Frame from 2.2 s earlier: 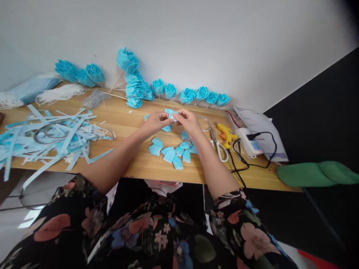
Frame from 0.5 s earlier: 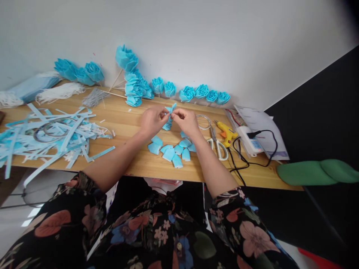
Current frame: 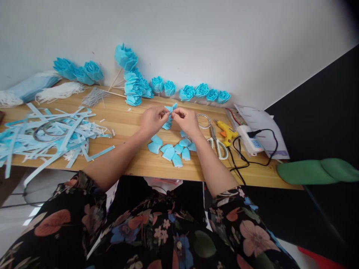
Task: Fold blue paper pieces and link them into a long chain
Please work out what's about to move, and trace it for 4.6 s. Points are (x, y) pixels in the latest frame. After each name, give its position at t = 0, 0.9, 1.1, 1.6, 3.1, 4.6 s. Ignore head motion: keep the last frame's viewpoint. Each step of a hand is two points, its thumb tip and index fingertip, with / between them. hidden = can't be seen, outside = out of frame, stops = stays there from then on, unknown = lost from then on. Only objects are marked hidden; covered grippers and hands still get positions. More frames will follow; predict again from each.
left hand: (168, 114)/(169, 116) (169, 108)/(164, 112) (168, 111)/(163, 114) (168, 111)/(162, 116) (168, 114)/(170, 113) (145, 108)/(145, 102)

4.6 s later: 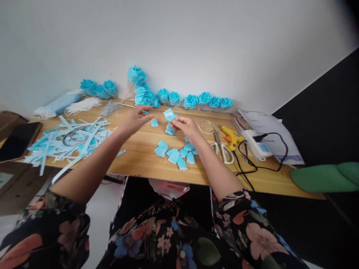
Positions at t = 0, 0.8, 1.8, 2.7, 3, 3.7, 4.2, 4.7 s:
left hand: (153, 116)/(152, 111) (167, 120)/(164, 125) (170, 119)/(170, 119) (171, 115)/(167, 120) (172, 118)/(168, 122) (168, 107)/(167, 112) (170, 119)/(171, 121) (170, 121)/(171, 121)
right hand: (170, 121)/(171, 125) (172, 120)/(172, 125) (173, 119)/(171, 121) (175, 118)/(173, 121) (172, 121)/(178, 125) (178, 117)/(178, 119) (174, 120)/(173, 123) (174, 121)/(172, 124)

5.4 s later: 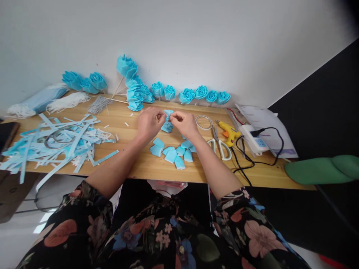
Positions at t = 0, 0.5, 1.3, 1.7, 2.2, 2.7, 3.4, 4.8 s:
blue paper petal piece: (168, 114) (167, 115) (163, 116) (161, 119) (163, 115) (165, 113) (167, 114) (163, 117)
left hand: (161, 115)/(163, 117) (159, 119)/(161, 117) (123, 116)/(122, 120) (158, 115)/(156, 121) (151, 107)/(153, 114) (162, 116)/(162, 118) (160, 117)/(162, 121) (159, 114)/(157, 118)

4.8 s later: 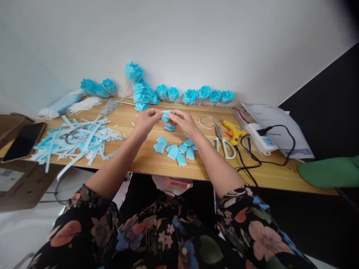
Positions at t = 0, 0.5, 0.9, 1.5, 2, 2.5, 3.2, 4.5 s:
left hand: (163, 113)/(160, 118) (163, 112)/(161, 117) (157, 107)/(158, 113) (167, 115)/(166, 118) (165, 116)/(167, 119) (167, 116)/(167, 119) (158, 107)/(160, 107) (167, 116)/(166, 118)

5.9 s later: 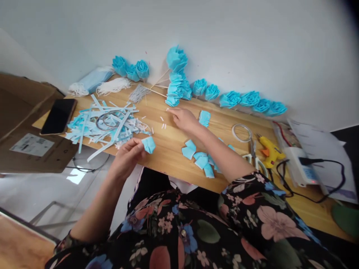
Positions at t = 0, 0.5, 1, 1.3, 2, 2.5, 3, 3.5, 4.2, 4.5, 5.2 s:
blue paper petal piece: (149, 144) (140, 109) (178, 110) (204, 122) (267, 127) (241, 134) (236, 117) (228, 119) (228, 121) (228, 124) (223, 123)
chain of linked blue paper petals: (204, 119) (204, 119) (204, 119) (204, 119) (204, 119) (204, 119) (204, 119) (204, 119) (216, 121) (222, 122) (215, 109)
left hand: (144, 145)/(141, 149) (139, 111)/(135, 119) (175, 112)/(169, 119) (200, 123)/(193, 128) (193, 117)/(191, 119) (195, 124)/(188, 130) (194, 118)/(191, 122) (197, 122)/(195, 125) (213, 120)/(209, 121) (222, 115)/(215, 121) (216, 113)/(210, 118)
right hand: (174, 116)/(165, 112) (168, 119)/(160, 116) (190, 117)/(181, 113) (216, 122)/(208, 117) (275, 131)/(263, 127) (248, 137)/(241, 134) (240, 118)/(239, 119) (232, 119)/(230, 120) (235, 123)/(230, 124) (232, 122)/(229, 122) (230, 123)/(226, 122)

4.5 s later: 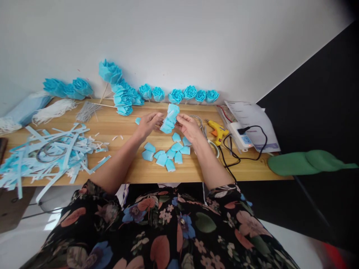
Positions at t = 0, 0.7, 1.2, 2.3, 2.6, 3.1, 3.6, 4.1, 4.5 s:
blue paper petal piece: (174, 120) (169, 120) (166, 124) (167, 124) (167, 125) (167, 125) (167, 126) stops
chain of linked blue paper petals: (169, 119) (160, 109) (163, 111) (164, 115) (164, 116) (165, 115) (166, 115) (165, 117) (168, 120)
left hand: (165, 114)/(165, 119) (161, 113)/(161, 118) (164, 114)/(163, 120) (164, 115)/(166, 121) (166, 122)/(167, 119) (167, 122)/(167, 119) (167, 125)/(166, 119) (140, 108)/(143, 104) (143, 123)/(141, 120)
right hand: (175, 117)/(176, 117) (173, 118)/(173, 118) (168, 123)/(171, 120) (170, 122)/(173, 121) (170, 122)/(172, 121) (169, 119)/(171, 124) (169, 121)/(173, 128) (169, 126)/(168, 119) (173, 122)/(170, 117)

